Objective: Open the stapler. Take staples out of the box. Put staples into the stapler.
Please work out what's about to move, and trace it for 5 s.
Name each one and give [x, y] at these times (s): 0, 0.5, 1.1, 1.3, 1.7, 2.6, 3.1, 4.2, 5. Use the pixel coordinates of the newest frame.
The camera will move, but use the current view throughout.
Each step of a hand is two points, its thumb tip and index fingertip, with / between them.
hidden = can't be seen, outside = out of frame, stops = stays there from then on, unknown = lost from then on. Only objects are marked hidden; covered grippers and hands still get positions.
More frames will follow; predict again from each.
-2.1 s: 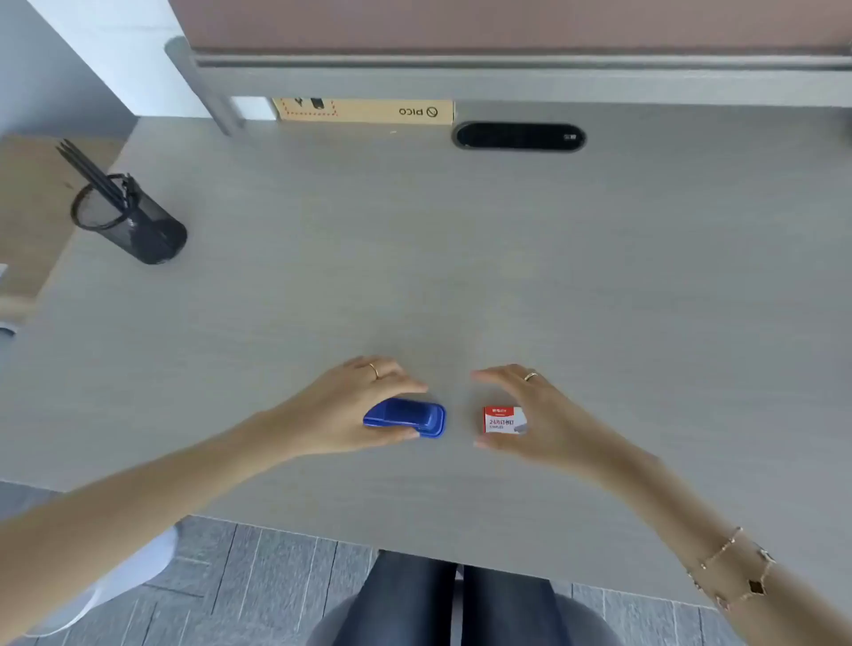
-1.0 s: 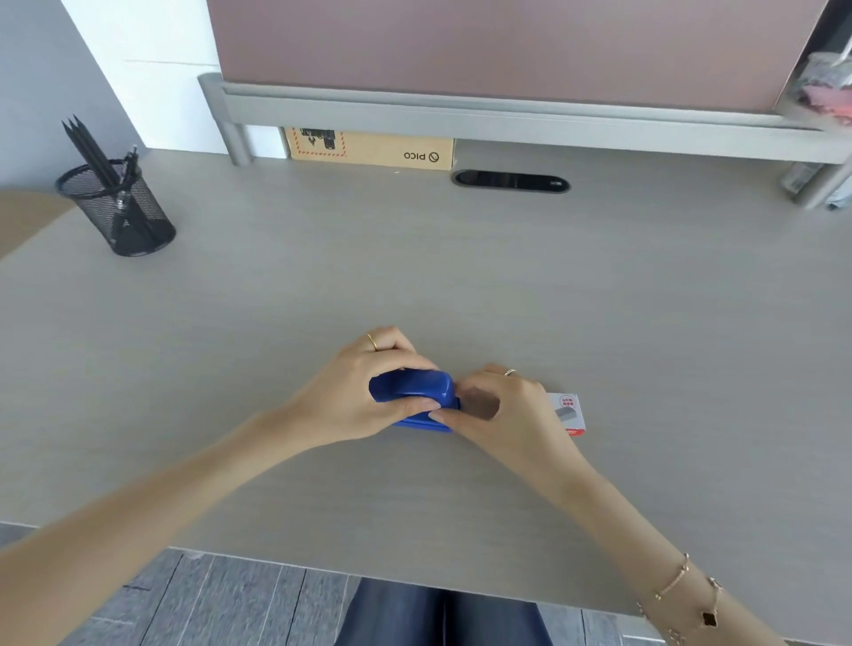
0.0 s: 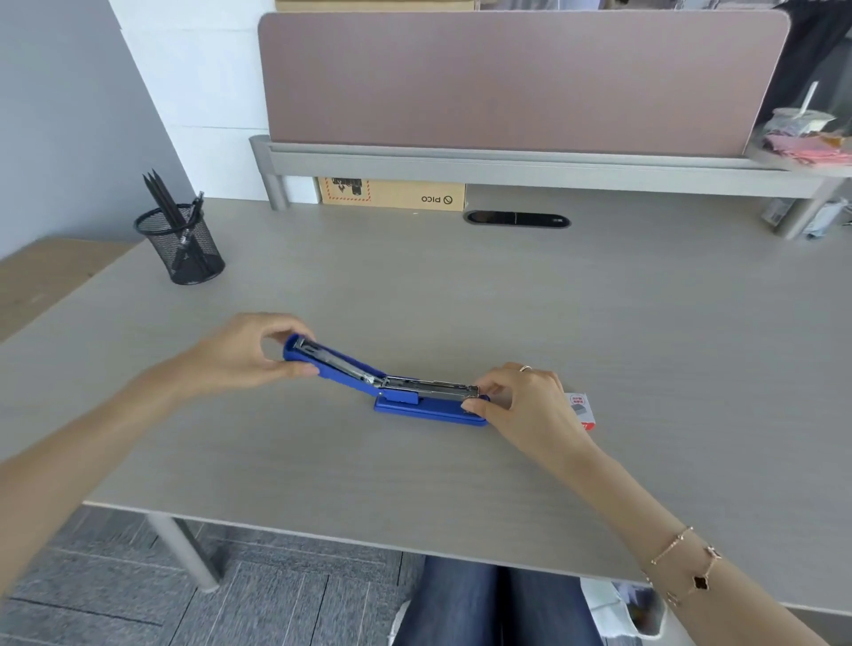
blue stapler: [403, 394] [388, 416] [418, 439] stops
red and white staple box: [579, 410] [579, 410] [560, 413] [562, 412] [564, 421] [561, 423] [569, 422] [574, 424] [601, 429]
strip of metal staples: hidden hidden hidden hidden hidden hidden hidden [521, 400] [476, 388]
left hand: [318, 372]/[319, 352] [329, 396]/[325, 373] [539, 430]/[526, 391] [549, 426]/[534, 396] [546, 433]/[539, 400] [519, 432]/[512, 395] [527, 429]/[519, 397] [530, 378]/[517, 389] [478, 393]/[469, 379]
right hand: [463, 397]/[475, 395] [464, 398]/[474, 394] [567, 425]/[579, 379] [565, 432]/[582, 384] [576, 436]/[579, 403] [584, 434]/[587, 400] [593, 433]/[596, 400] [559, 431]/[578, 385] [487, 392]/[486, 382]

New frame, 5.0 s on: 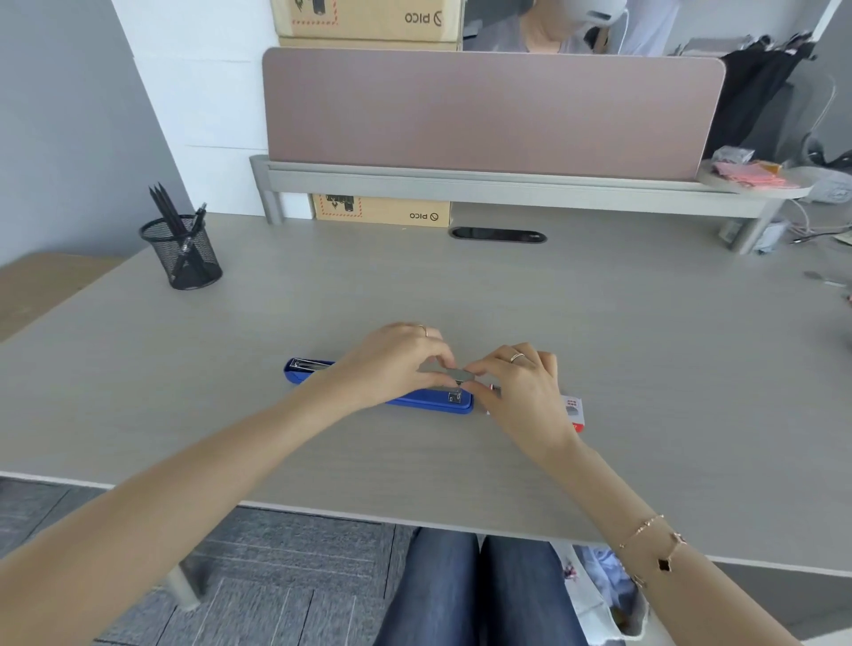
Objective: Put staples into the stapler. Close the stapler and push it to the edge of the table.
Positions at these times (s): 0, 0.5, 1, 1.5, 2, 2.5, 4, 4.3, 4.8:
blue stapler: [415, 398] [415, 398] [415, 398] [369, 380] [358, 383] [356, 384] [421, 380] [420, 373] [408, 389]
left hand: [459, 379]/[451, 368] [442, 382]/[438, 375] [438, 382]/[440, 374] [375, 395]/[382, 372] [326, 397]/[320, 374] [343, 340]/[344, 324] [427, 383]/[431, 367] stops
right hand: [468, 379]/[467, 371] [450, 373]/[448, 366] [454, 375]/[456, 367] [454, 382]/[458, 371] [451, 402]/[462, 385] [450, 403]/[461, 386] [459, 376]/[462, 370] [459, 380]/[459, 376] [457, 372]/[458, 363]

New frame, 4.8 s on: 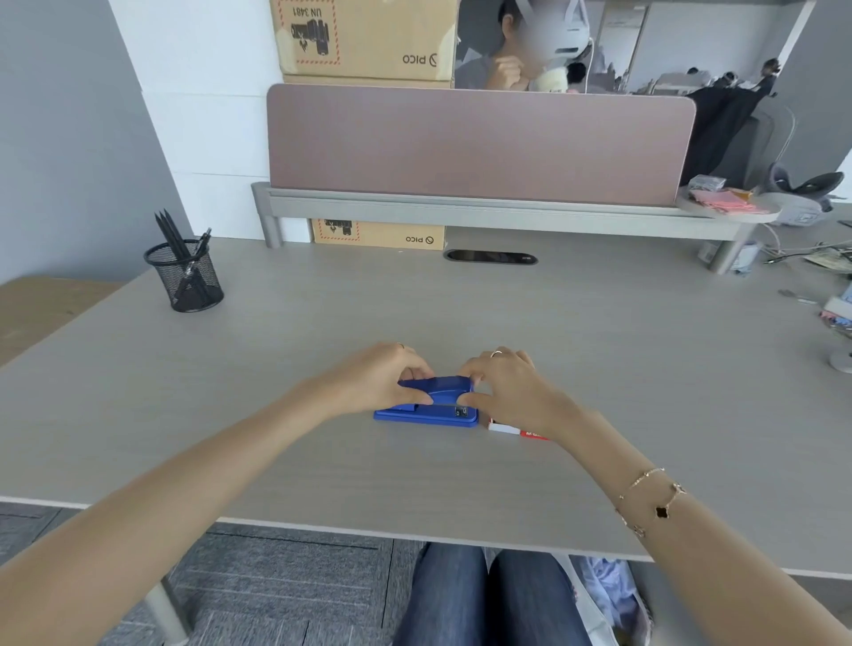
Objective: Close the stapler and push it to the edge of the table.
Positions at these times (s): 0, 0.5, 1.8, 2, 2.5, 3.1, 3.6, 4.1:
blue stapler: [430, 401] [427, 400] [442, 336] [446, 310] [433, 262] [417, 252] stops
left hand: [429, 399]/[435, 385] [403, 414]/[405, 397] [417, 346]/[420, 332] [423, 319]/[425, 307] [417, 268]/[419, 262] [403, 258]/[404, 253] stops
right hand: [460, 389]/[460, 381] [462, 422]/[466, 407] [476, 347]/[478, 333] [479, 321]/[481, 310] [457, 272]/[457, 266] [437, 259]/[440, 256] stops

